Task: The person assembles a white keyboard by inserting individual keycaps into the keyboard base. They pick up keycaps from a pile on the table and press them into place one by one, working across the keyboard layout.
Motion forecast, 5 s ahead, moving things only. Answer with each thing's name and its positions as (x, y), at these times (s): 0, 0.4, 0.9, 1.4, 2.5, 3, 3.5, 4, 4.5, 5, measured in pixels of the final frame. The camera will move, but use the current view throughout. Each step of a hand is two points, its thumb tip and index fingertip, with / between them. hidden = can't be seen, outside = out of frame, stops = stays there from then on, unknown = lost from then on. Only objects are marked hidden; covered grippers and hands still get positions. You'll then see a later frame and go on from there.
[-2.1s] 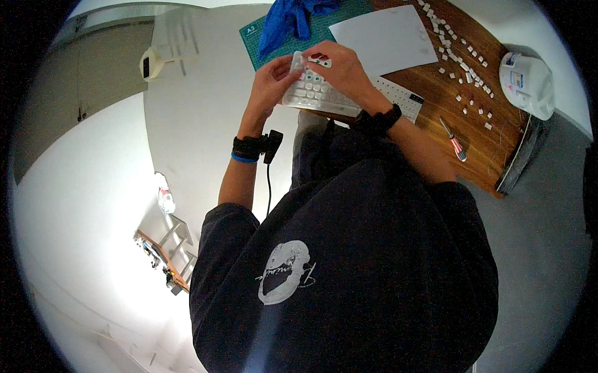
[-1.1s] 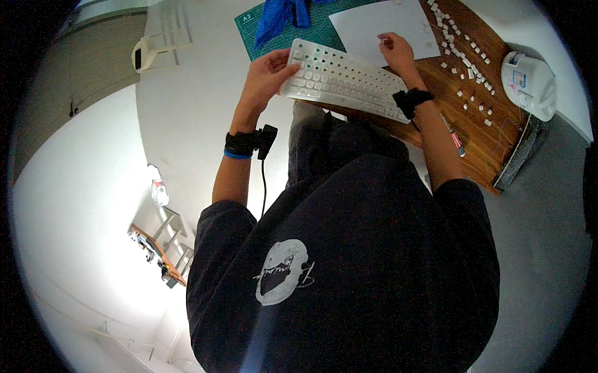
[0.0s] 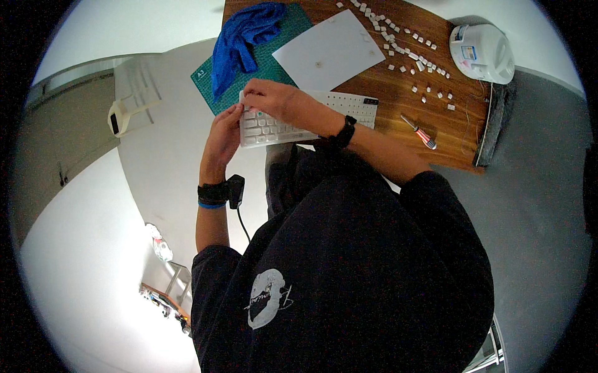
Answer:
white keyboard: (310, 117) (313, 118) (301, 114) (301, 114) (308, 114) (313, 112) (317, 112) (314, 104) (311, 100) (303, 92)
white keycap: hidden hidden hidden hidden hidden (330, 24) (330, 24) (330, 24) (330, 24) (314, 42)
white keycap: hidden hidden (254, 94) (254, 96) (345, 59) (370, 56) (366, 62) (346, 60) stops
left hand: (238, 105)/(252, 102) (244, 106)/(249, 105) (243, 105)/(247, 103) (244, 106)/(246, 97) (243, 109)/(244, 104) (248, 99)/(249, 96) (254, 96)/(253, 90) (258, 88)/(257, 80) (259, 87)/(257, 83) (264, 83)/(263, 79)
right hand: (256, 110)/(248, 102) (256, 112)/(251, 103) (256, 99)/(254, 91) (258, 102)/(255, 91) (342, 64)/(343, 55) (369, 62)/(372, 57) (369, 67)/(371, 63) (361, 61)/(360, 55) (336, 30)/(336, 19) (310, 45)/(313, 36)

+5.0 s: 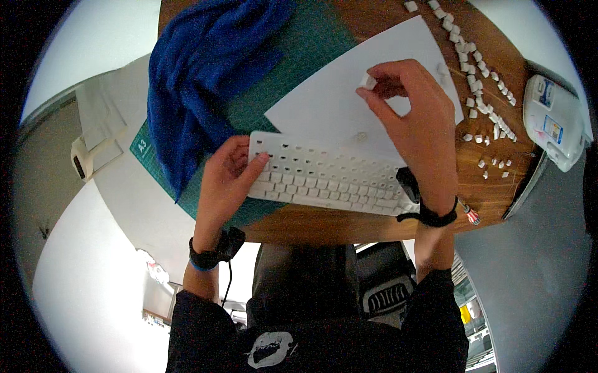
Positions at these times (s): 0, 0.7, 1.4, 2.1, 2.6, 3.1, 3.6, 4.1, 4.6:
white keyboard: (338, 176) (343, 174) (343, 178) (360, 183) (349, 179) (348, 179) (346, 185) stops
white keycap: (368, 82) (293, 143) (269, 144) (261, 149) (256, 152) stops
white keycap: (402, 120) (402, 120) (402, 120) (402, 120) (395, 121) (389, 121) (260, 172) (266, 166) (263, 164)
left hand: (265, 157)/(262, 144) (263, 155)/(267, 137) (262, 153)/(270, 138) (255, 157)/(260, 140) (245, 149)/(245, 139) (249, 172)/(245, 141) (251, 176)/(251, 143) (260, 174)/(257, 141) (258, 168)/(256, 144)
right hand: (367, 94)/(376, 75) (294, 156)/(301, 140) (276, 156)/(282, 143) (273, 170)/(272, 152) (379, 134)/(377, 113) (386, 128)/(393, 113) (267, 187)/(266, 173) (273, 178)/(274, 165) (272, 178)/(271, 166)

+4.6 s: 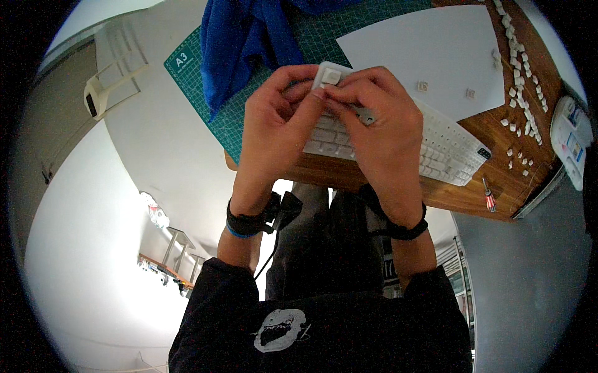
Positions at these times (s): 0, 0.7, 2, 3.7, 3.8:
white keyboard: (404, 129) (395, 120) (395, 124) (395, 132) (396, 131)
white keycap: (325, 90) (310, 80) stops
white keycap: (470, 94) hidden (460, 87) (458, 95) (458, 95)
left hand: (321, 91)/(321, 69) (315, 83)/(305, 64) (310, 84)/(300, 68) (302, 86)/(294, 72) (303, 86)/(296, 71)
right hand: (334, 104)/(337, 91) (423, 80)/(429, 70) (454, 94)/(463, 83) (483, 75)/(503, 66) (483, 74)/(502, 64)

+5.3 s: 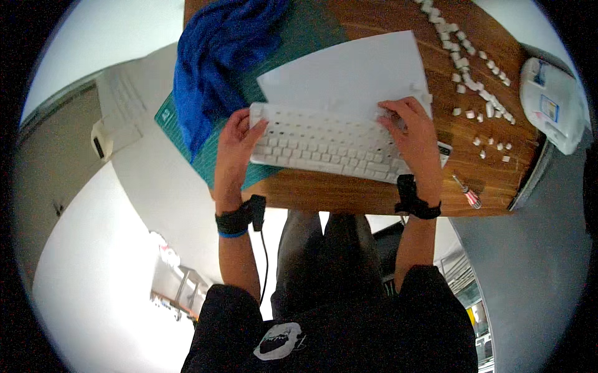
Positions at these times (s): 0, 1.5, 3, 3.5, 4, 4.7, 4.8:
white keyboard: (349, 145) (337, 141) stops
white keycap: (383, 112) (326, 108) (272, 129) (268, 131) (269, 129) (268, 130) hidden
left hand: (262, 123)/(257, 114) (265, 123)/(265, 109) (266, 122)/(266, 105) (265, 122)/(266, 106) (265, 121)/(266, 107) (272, 130)/(265, 104) (272, 131)/(264, 105)
right hand: (387, 117)/(387, 106) (328, 117)/(333, 103) (283, 133)/(285, 125) (281, 138)/(281, 126) (281, 135)/(279, 124) (279, 140)/(279, 127) (277, 141)/(278, 129)

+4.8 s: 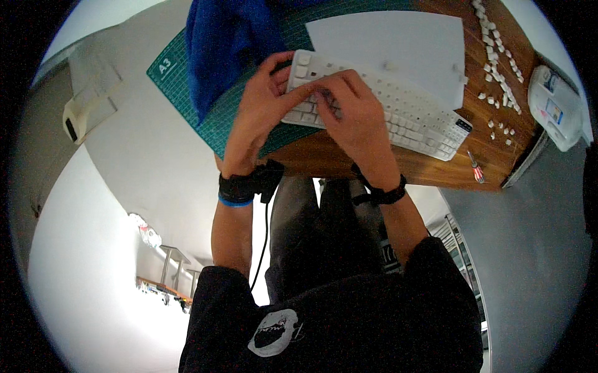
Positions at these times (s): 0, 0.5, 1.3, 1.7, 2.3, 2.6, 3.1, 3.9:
white keycap: (458, 68) (458, 68) (458, 68) (458, 68) (458, 68) (447, 70) (331, 94) (326, 89)
left hand: (313, 88)/(299, 58) (307, 88)/(296, 63) (297, 90)/(286, 63) (300, 93)/(288, 65) (301, 89)/(284, 62) (309, 91)/(289, 61) (311, 96)/(296, 63) (311, 95)/(298, 61)
right hand: (320, 100)/(323, 86) (318, 105)/(320, 89) (304, 103)/(308, 82) (305, 98)/(305, 82) (447, 69)/(458, 60) (436, 70)/(440, 59) (328, 103)/(335, 91) (322, 96)/(334, 87)

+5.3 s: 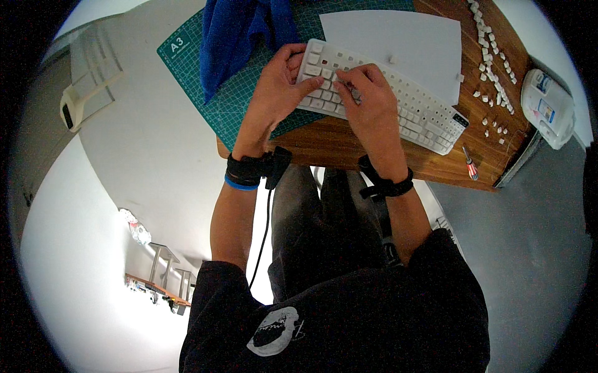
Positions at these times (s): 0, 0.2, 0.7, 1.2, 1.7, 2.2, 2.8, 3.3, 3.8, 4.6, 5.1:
white keycap: (460, 77) (460, 77) (460, 77) (457, 76) (351, 83) stops
white keycap: (392, 59) (392, 59) (392, 59) (392, 59) (392, 59) (392, 59) (392, 59) (392, 59) (392, 56) (360, 84) (361, 83)
right hand: (340, 86)/(343, 78) (341, 86)/(340, 79) (374, 74)/(378, 68) (451, 81)/(459, 75) (351, 94)/(359, 83) (351, 95)/(353, 81) (348, 89)/(354, 83) (345, 84)/(352, 81) (385, 61)/(392, 51) (361, 93)/(363, 82) (359, 91)/(367, 82)

